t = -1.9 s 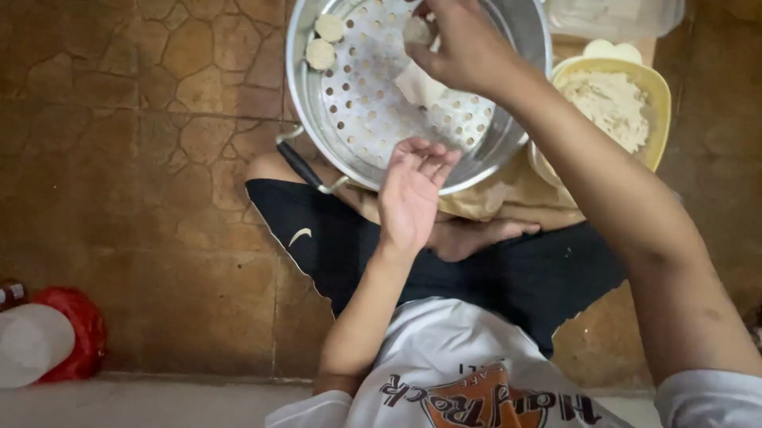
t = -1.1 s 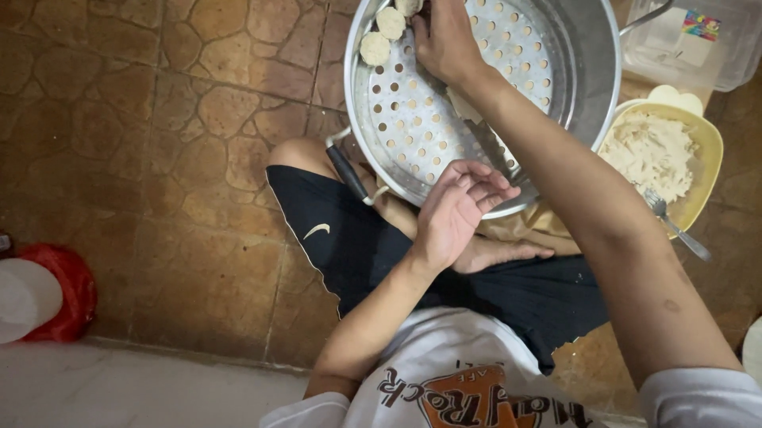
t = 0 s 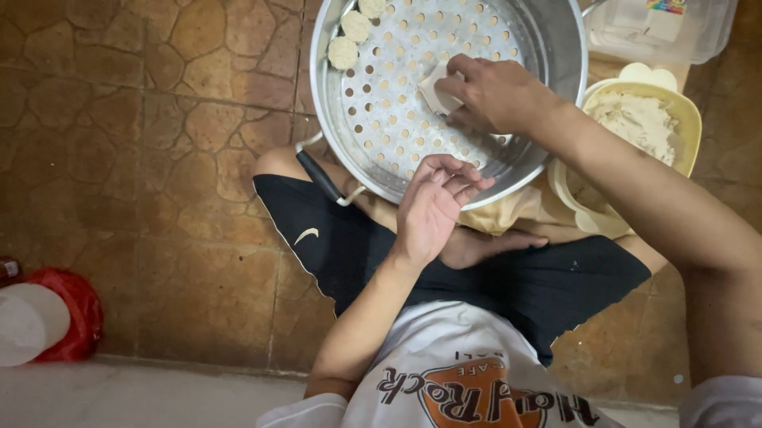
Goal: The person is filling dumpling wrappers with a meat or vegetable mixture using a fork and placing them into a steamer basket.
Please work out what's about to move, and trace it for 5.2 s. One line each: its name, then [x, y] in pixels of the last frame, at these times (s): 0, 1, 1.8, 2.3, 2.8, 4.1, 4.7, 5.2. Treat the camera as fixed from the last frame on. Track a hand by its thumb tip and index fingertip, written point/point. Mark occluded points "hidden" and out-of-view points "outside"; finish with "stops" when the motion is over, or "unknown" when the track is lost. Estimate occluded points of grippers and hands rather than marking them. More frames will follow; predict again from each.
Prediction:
square dumpling wrapper: [438, 90] [449, 180] [459, 169] [453, 165] stops
metal fork: [646, 208] [646, 208] [566, 76] [556, 73] [559, 77] [585, 82] [568, 89] [561, 89]
left hand: [441, 178]/[456, 165] [442, 165]/[457, 123] [443, 153]/[453, 118] [437, 151]/[445, 113] stops
right hand: [454, 114]/[445, 84] [547, 152]/[541, 128] [597, 101]/[577, 75] [588, 106]/[567, 70] [591, 107]/[571, 74] [614, 69]/[624, 79] [580, 87]/[594, 95] [570, 90]/[574, 95]

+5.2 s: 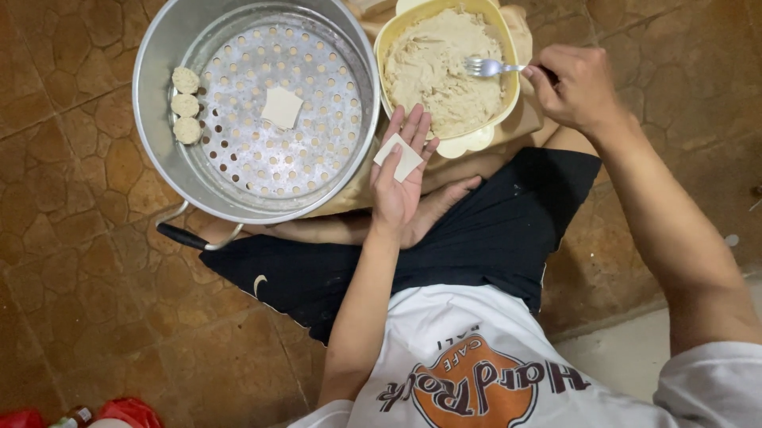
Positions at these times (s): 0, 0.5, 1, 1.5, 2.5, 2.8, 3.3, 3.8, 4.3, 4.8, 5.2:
metal fork: [519, 68] [525, 64] [525, 48] [516, 53] [519, 70] [492, 104] [442, 146] [444, 151] [458, 139] [537, 97] [555, 96]
left hand: [400, 148]/[403, 108] [400, 147]/[403, 108] [400, 148]/[403, 108] [400, 147]/[402, 107] [393, 142]/[403, 105] [388, 140]/[405, 106] [370, 143]/[402, 105] [368, 150]/[391, 110] [356, 147]/[386, 107] [382, 131]/[415, 105] [384, 132]/[414, 102]
right hand: [532, 67]/[536, 72] [540, 67]/[541, 70] [542, 41]/[555, 47] [527, 45]/[546, 50] [527, 67]/[543, 78] [511, 108]/[504, 107] [493, 151]/[456, 139] [484, 152]/[451, 141] [494, 146]/[473, 138] [561, 112]/[547, 93] [584, 114]/[562, 93]

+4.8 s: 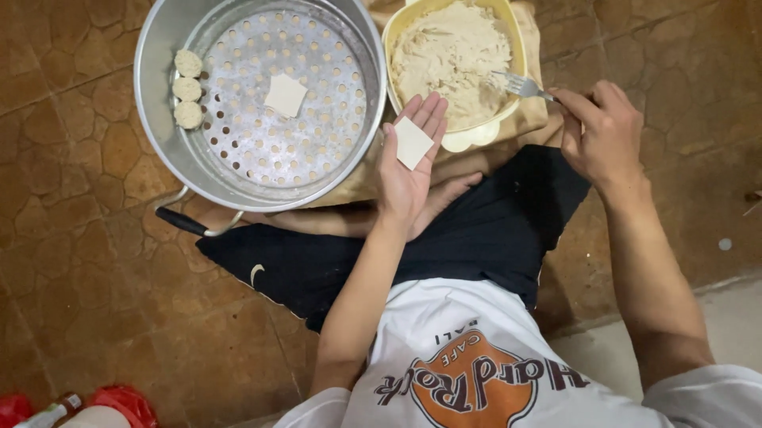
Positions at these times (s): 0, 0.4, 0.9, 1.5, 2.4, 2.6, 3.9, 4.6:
metal fork: [544, 94] [561, 94] [569, 97] [577, 101] [580, 98] [584, 97] [466, 143] [470, 151]
left hand: [386, 123]/[420, 97] [388, 125]/[419, 95] [387, 127]/[416, 94] [389, 126]/[415, 95] [391, 128]/[417, 95] [390, 127]/[416, 95] [386, 128]/[412, 94] [400, 138]/[417, 101]
right hand: [567, 110]/[554, 90] [589, 113]/[568, 91] [593, 109]/[579, 92] [602, 114]/[590, 97] [628, 101]/[600, 86] [618, 99]/[604, 83] [502, 142]/[472, 137] [513, 143]/[509, 141]

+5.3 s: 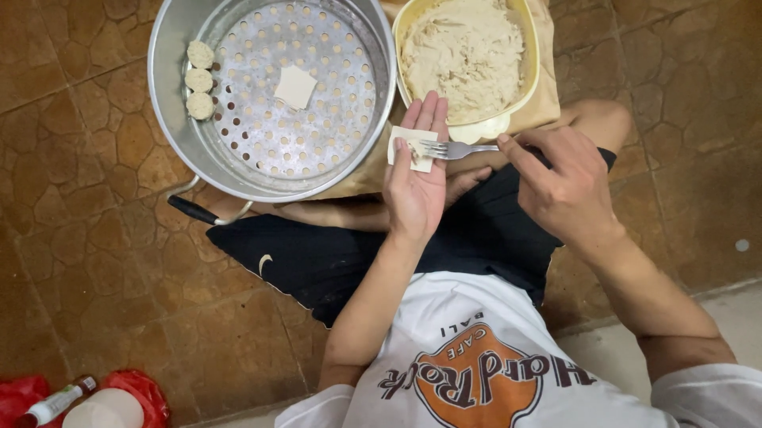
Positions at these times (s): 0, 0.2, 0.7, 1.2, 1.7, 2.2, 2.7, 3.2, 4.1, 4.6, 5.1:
metal fork: [481, 147] [484, 146] [491, 139] [491, 132] [484, 136] [482, 136] [483, 134] [488, 137] [484, 137] [486, 142] [490, 142]
left hand: [405, 140]/[420, 100] [405, 140]/[422, 98] [408, 147]/[432, 153] [408, 144]/[436, 142] [405, 144]/[431, 136] [400, 146]/[428, 135] [397, 143]/[430, 134] [412, 154]/[430, 140] [409, 154]/[427, 139] [402, 143]/[432, 133] [407, 151]/[428, 137]
right hand: [524, 156]/[502, 134] [528, 154]/[506, 134] [543, 142]/[512, 126] [547, 131]/[512, 120] [530, 139]/[507, 132] [533, 151]/[501, 135] [533, 133]/[500, 124] [543, 121]/[525, 119] [524, 138]/[507, 132] [525, 151]/[505, 139] [536, 134]/[516, 131]

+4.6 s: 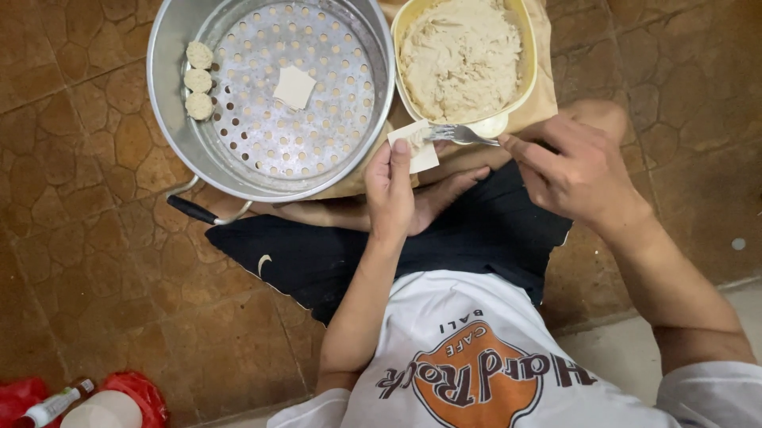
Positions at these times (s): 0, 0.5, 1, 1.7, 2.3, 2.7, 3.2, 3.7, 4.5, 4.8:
left hand: [402, 142]/[432, 132] [407, 151]/[428, 137] [400, 145]/[433, 136] [416, 150]/[443, 146] [410, 145]/[445, 148] [410, 150]/[426, 135] [401, 148]/[426, 129] [416, 158]/[435, 132] [409, 154]/[446, 148] [415, 151]/[448, 141]
right hand: [526, 149]/[505, 137] [536, 132]/[516, 129] [535, 142]/[509, 137] [549, 139]/[523, 133] [540, 154]/[510, 134] [545, 143]/[513, 129] [536, 148]/[514, 141] [559, 133]/[524, 128] [551, 136]/[524, 127] [546, 136]/[524, 131]

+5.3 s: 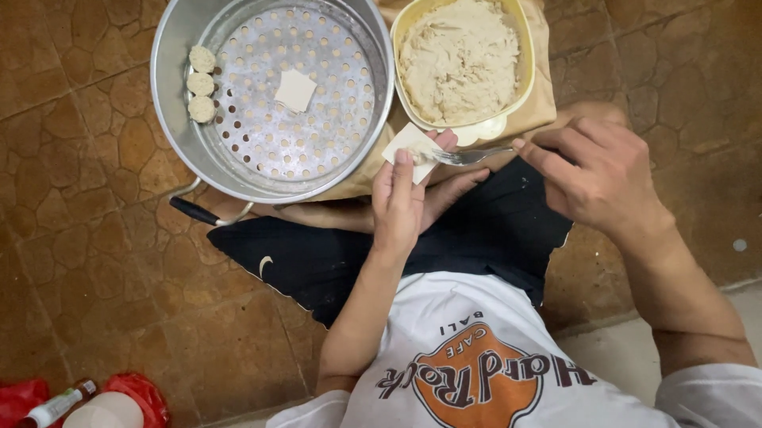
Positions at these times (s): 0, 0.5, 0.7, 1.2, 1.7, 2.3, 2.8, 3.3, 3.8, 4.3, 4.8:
square dumpling wrapper: [412, 152] [419, 157] [417, 154] [411, 152] [419, 147] [421, 128] [420, 127] [422, 125] [424, 126] [423, 131] [413, 138]
metal fork: [494, 151] [502, 144] [497, 148] [505, 138] [561, 93] [550, 71] [536, 75] [535, 74] [534, 74] [517, 109] [493, 120]
left hand: [403, 152]/[435, 131] [409, 162]/[426, 141] [415, 165]/[439, 142] [397, 152]/[437, 138] [409, 145]/[440, 136] [412, 126]/[439, 113] [411, 124]/[439, 110] [415, 123]/[440, 106] [415, 125]/[442, 109] [413, 128]/[441, 113] [404, 137]/[439, 122]
right hand: [542, 146]/[519, 138] [540, 135]/[533, 135] [548, 141]/[524, 134] [551, 136]/[534, 130] [583, 88]/[606, 99] [580, 65]/[582, 54] [560, 81]/[559, 76] [556, 81]/[553, 71] [554, 81]/[554, 76] [550, 114]/[540, 110] [535, 119]/[507, 113]

